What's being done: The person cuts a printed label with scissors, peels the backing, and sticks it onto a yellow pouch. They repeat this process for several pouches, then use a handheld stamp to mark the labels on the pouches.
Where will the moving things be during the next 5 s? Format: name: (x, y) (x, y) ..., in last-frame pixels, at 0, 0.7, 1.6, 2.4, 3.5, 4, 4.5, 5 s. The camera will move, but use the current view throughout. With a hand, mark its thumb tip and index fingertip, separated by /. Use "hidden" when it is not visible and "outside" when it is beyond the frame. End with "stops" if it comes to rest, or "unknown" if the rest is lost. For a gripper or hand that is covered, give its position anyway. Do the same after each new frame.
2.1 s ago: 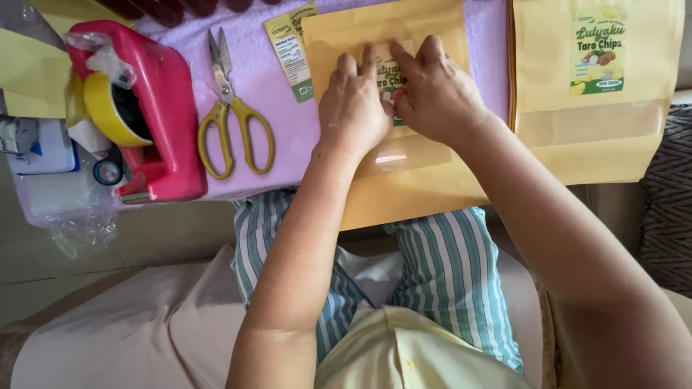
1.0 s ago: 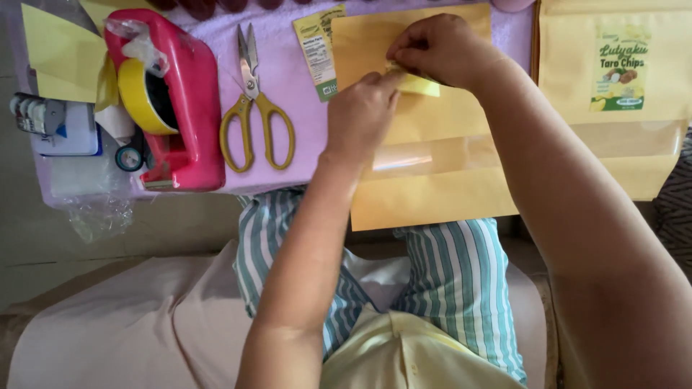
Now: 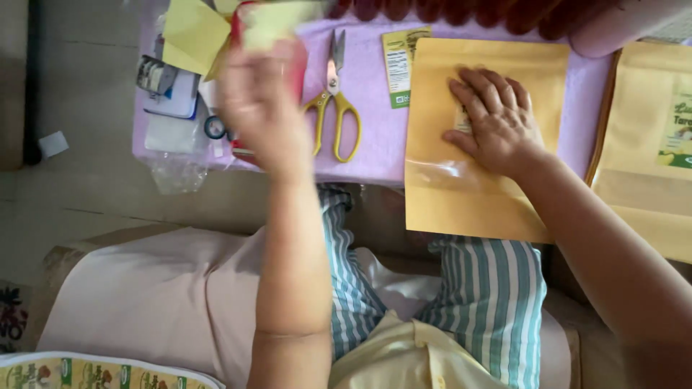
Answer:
yellow pouch: (484, 138) (484, 138) (642, 140) (472, 173) (475, 166) stops
nutrition facts label: (401, 68) (401, 68) (401, 68) (437, 66) (537, 190) (529, 199) (528, 199) (528, 191)
yellow label backing paper: (276, 24) (193, 24) stops
left hand: (266, 53)/(270, 56) (243, 31)/(240, 19) (420, 75)/(379, 7) (412, 67)/(411, 69) (524, 171)/(528, 160) (500, 170)/(506, 169) (500, 170)/(504, 171) (498, 163)/(499, 167)
right hand: (445, 136)/(454, 82) (431, 162)/(445, 118) outside (493, 255)/(484, 241) (544, 156)/(557, 146) (501, 173)/(515, 167) (500, 173)/(512, 168) (504, 167)/(518, 162)

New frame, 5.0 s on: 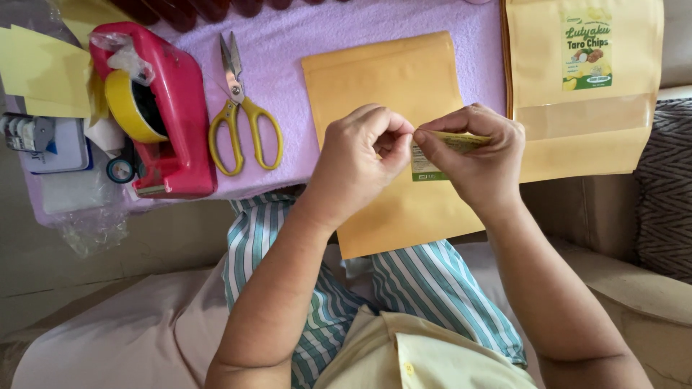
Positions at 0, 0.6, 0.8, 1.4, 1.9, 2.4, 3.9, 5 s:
nutrition facts label: (441, 153) (442, 149) (442, 149) (441, 151) (438, 153) (438, 157) (437, 162) (433, 171)
left hand: (405, 134)/(406, 138) (396, 134)/(399, 138) (396, 135)/(400, 137) (399, 131)/(401, 136) (399, 137)/(403, 139) (395, 140)/(398, 141) (392, 149)/(396, 151) (392, 157)/(398, 158)
right hand: (417, 135)/(428, 127) (411, 130)/(421, 130) (411, 133)/(421, 130) (415, 133)/(426, 131) (414, 138)/(423, 132) (409, 138)/(419, 130) (409, 151)/(417, 142) (401, 164)/(416, 155)

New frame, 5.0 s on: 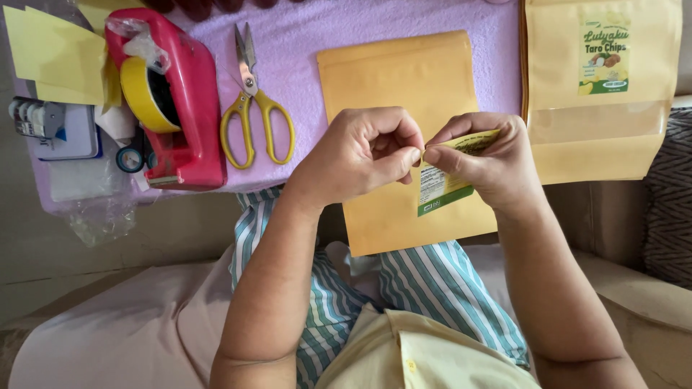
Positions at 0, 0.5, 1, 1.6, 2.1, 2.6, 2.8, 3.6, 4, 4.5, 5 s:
nutrition facts label: (450, 171) (449, 164) (440, 147) (391, 92) (409, 85) (435, 93) (437, 89) (421, 119) (423, 136) (405, 100) (404, 105)
left hand: (411, 155)/(418, 156) (408, 157)/(411, 158) (410, 142)/(407, 146) (417, 136)/(412, 138) (419, 115)/(404, 114) (409, 100)/(402, 110) (399, 88)/(389, 90) (409, 111)/(410, 103) (405, 133)/(398, 131) (382, 106)/(368, 94) (379, 110)/(371, 102)
right hand: (418, 162)/(433, 154) (421, 158)/(431, 150) (424, 136)/(465, 84) (428, 127)/(430, 120) (429, 122)/(424, 117) (454, 124)/(450, 121) (449, 124)/(444, 121) (416, 119)/(436, 90) (398, 127)/(422, 129) (414, 92)/(431, 72) (415, 95)/(422, 91)

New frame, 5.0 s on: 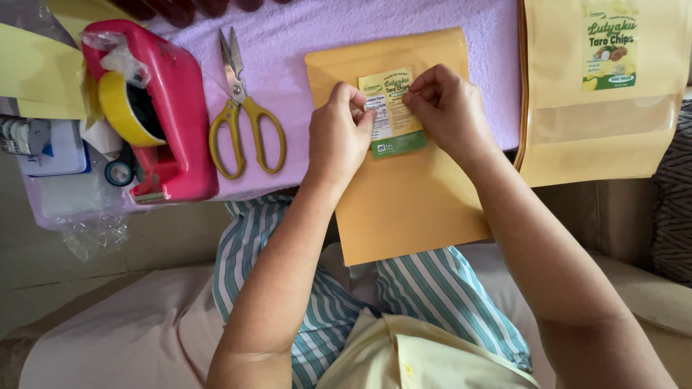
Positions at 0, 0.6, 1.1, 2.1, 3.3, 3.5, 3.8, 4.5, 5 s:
yellow label backing paper: hidden hidden hidden (352, 135) (353, 137) outside (40, 62) (57, 30) (60, 13)
left hand: (371, 113)/(361, 106) (370, 116)/(368, 110) (370, 118)/(369, 107) (341, 147)/(354, 147) (288, 152)/(307, 127) outside (49, 117)/(47, 96) (35, 61)/(48, 41) (83, 50)/(87, 15)
right hand: (407, 97)/(414, 93) (408, 102)/(412, 99) (407, 104)/(406, 92) (395, 70)/(381, 65) (362, 123)/(363, 88) (357, 148)/(352, 91) stops

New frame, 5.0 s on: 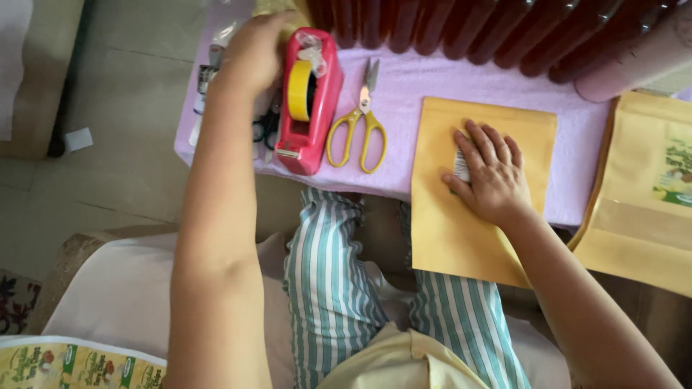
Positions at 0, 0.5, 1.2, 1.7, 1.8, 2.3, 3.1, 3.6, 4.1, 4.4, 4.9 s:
yellow pouch: (481, 189) (481, 189) (481, 189) (481, 189) (481, 189) (481, 189) (480, 201) (512, 278) (466, 313) (437, 303) (446, 287)
taro chips front label: hidden hidden hidden hidden hidden hidden hidden hidden (481, 326) (446, 293) (454, 276)
nutrition facts label: (463, 161) (463, 161) (463, 161) (463, 161) (463, 161) (463, 161) (475, 166) (505, 198) hidden hidden hidden
stack of labeled yellow pouches: (644, 194) (644, 194) (644, 194) (644, 194) (644, 194) (644, 194) (655, 198) (625, 228) (522, 292) (500, 303) (458, 290)
left hand: (285, 40)/(297, 20) (491, 185)/(483, 171) (514, 242)/(503, 227) (526, 260)/(516, 250) (530, 265)/(520, 262) (539, 292)/(530, 288) (439, 222)/(443, 184) (473, 328)/(498, 263) outside/(561, 342) (446, 316)/(461, 284) (407, 308)/(385, 263)
right hand: (445, 177)/(458, 133) (456, 178)/(462, 138) (482, 208)/(502, 169) (491, 223)/(515, 181) (495, 225)/(517, 183) (495, 236)/(535, 203) outside (656, 297)/outside (516, 351)/(535, 311) (522, 351)/(523, 313) (539, 304)/(554, 269)

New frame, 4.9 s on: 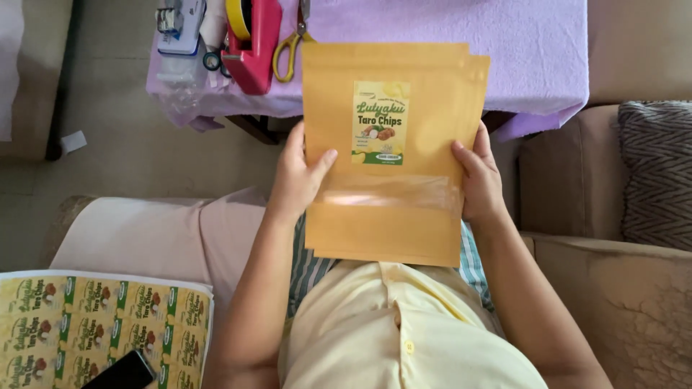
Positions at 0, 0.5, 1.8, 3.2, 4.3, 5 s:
yellow pouch: (384, 151) (381, 139) (412, 132) hidden hidden hidden
taro chips front label: (379, 123) (399, 128) (399, 135) hidden hidden hidden
stack of labeled yellow pouches: (398, 158) (381, 141) (411, 130) outside (388, 53) (380, 36)
left hand: (339, 149)/(317, 116) (335, 182)/(293, 114) (335, 154)/(310, 116) (444, 62)/(442, 6) (357, 69)/(334, 38) (176, 20)/(144, 3)
right hand: (457, 141)/(467, 112) (458, 138)/(448, 109) (449, 166)/(455, 137) (541, 102)/(458, 20) (432, 84)/(447, 48) (351, 61)/(355, 33)

